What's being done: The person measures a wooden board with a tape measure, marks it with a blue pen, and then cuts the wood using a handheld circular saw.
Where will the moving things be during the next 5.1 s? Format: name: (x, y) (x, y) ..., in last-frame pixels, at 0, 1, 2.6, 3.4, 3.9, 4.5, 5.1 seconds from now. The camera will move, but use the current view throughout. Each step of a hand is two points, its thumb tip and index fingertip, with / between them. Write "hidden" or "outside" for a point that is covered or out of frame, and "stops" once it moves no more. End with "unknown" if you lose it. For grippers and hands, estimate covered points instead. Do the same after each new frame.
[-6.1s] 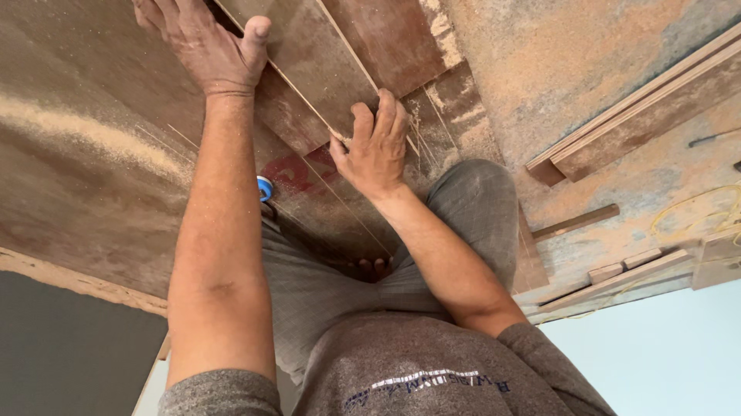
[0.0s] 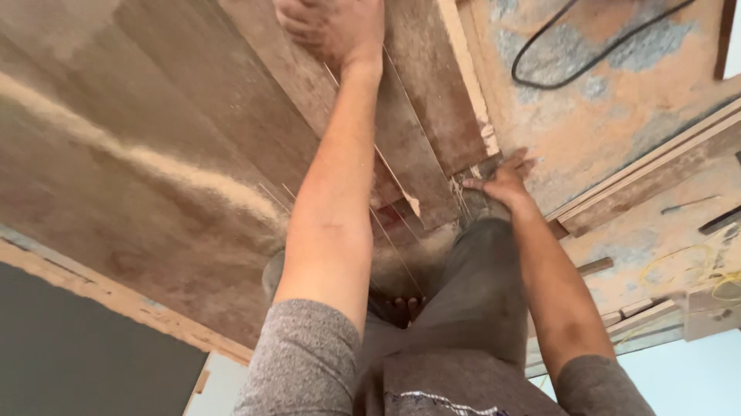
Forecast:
red circular saw: hidden outside hidden (495, 181) (491, 177) (490, 159) (484, 135)
left hand: outside outside (382, 101)/outside (360, 108)/(335, 58) (362, 105)/(333, 26) (379, 100)/outside (383, 97)/outside

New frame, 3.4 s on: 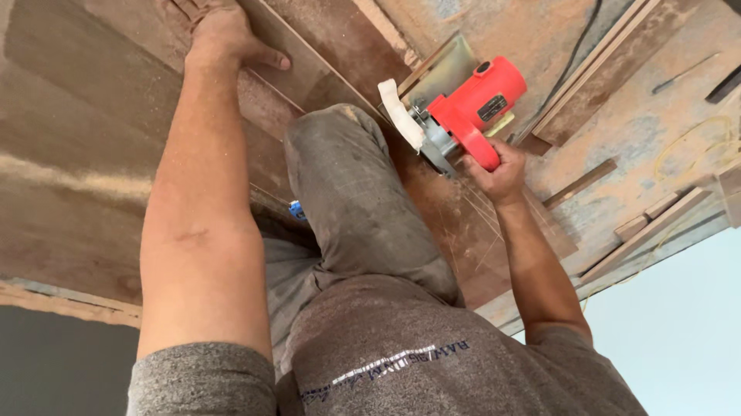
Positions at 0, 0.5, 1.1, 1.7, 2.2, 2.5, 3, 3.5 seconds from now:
red circular saw: (461, 110) (457, 106) (450, 88) (434, 63) (414, 39) (401, 24) outside outside
left hand: (283, 71)/(244, 28) (284, 68)/outside (297, 57)/outside (301, 53)/outside (301, 61)/outside (301, 69)/(256, 29) (310, 57)/outside (304, 46)/outside
right hand: (469, 155)/(476, 145) (464, 158)/(476, 156) (457, 140)/(473, 142) (442, 115)/(458, 117) (421, 90)/(434, 88) (407, 69)/(420, 70) (388, 35)/(405, 36) outside

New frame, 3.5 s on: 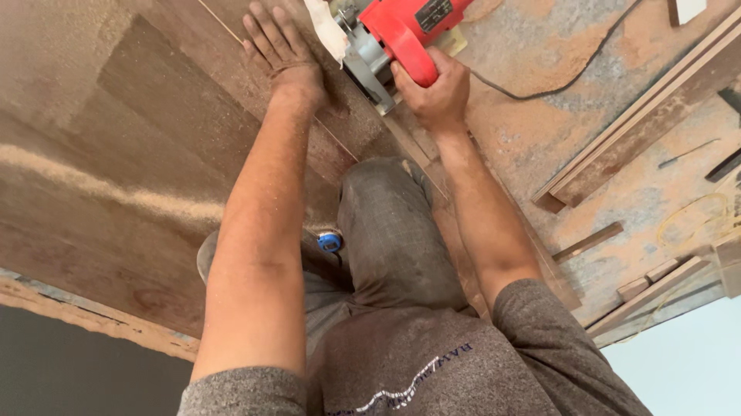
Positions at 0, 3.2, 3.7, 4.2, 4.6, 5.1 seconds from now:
red circular saw: (397, 29) hidden hidden hidden outside outside
left hand: (340, 96)/(267, 9) (337, 111)/(263, 10) (333, 110)/(252, 10) (313, 94)/outside (338, 103)/outside (260, 198)/(198, 186)

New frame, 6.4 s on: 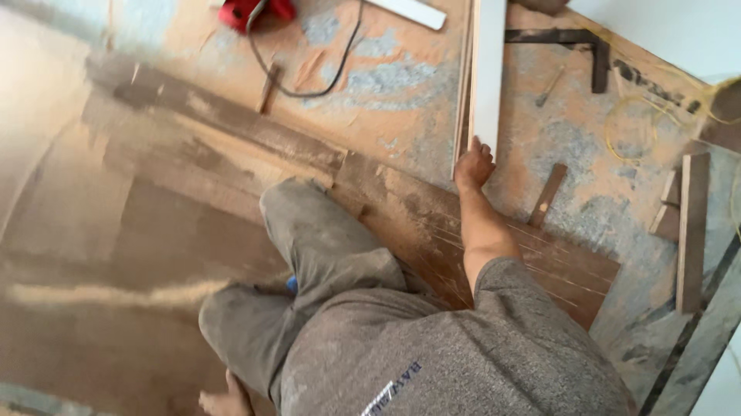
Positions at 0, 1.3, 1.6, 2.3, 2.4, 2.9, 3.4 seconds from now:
long brown wooden plank: (203, 148) (203, 148) (259, 154) (329, 96) (314, 93) (313, 83) (313, 83)
blue tape measure: (292, 284) hidden (298, 278) (270, 255) (259, 253) (254, 278) (199, 237)
white-faced plywood strip: (489, 72) (482, 39) stops
left hand: (232, 358)/(198, 382) (302, 271)/(285, 263) (292, 270)/(283, 264) (257, 233)/(269, 234) (246, 236)/(251, 231) (258, 269)/(238, 260) (211, 230)/(202, 227)
right hand: (467, 141)/(477, 122) (342, 199)/(344, 184) (327, 216)/(322, 196) (378, 170)/(377, 132) (367, 165)/(373, 130) (341, 222)/(332, 194) (231, 163)/(237, 166)

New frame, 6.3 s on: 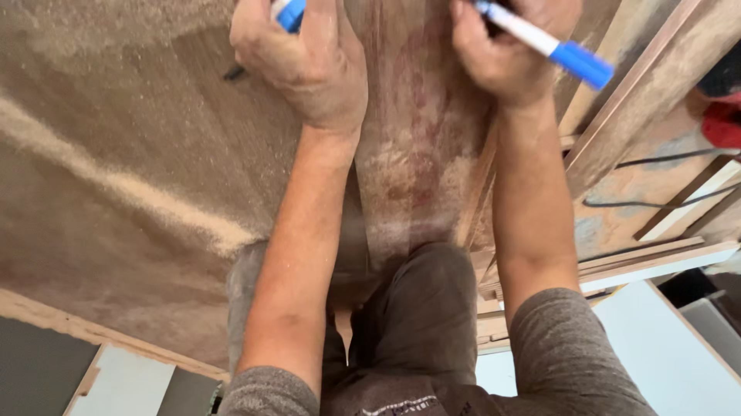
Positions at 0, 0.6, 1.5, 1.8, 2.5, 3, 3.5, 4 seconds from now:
blue tape measure: (289, 14) (294, 21) (293, 23) (294, 26) (292, 25) (322, 27) (365, 244) (353, 238)
blue and white pen: hidden (511, 80) (506, 85) (508, 90) (516, 93) (506, 162) (532, 254) (473, 244)
left hand: outside outside outside outside (341, 1)/outside (338, 19)/(328, 7) (377, 238)/(373, 231) (365, 237)/(359, 234)

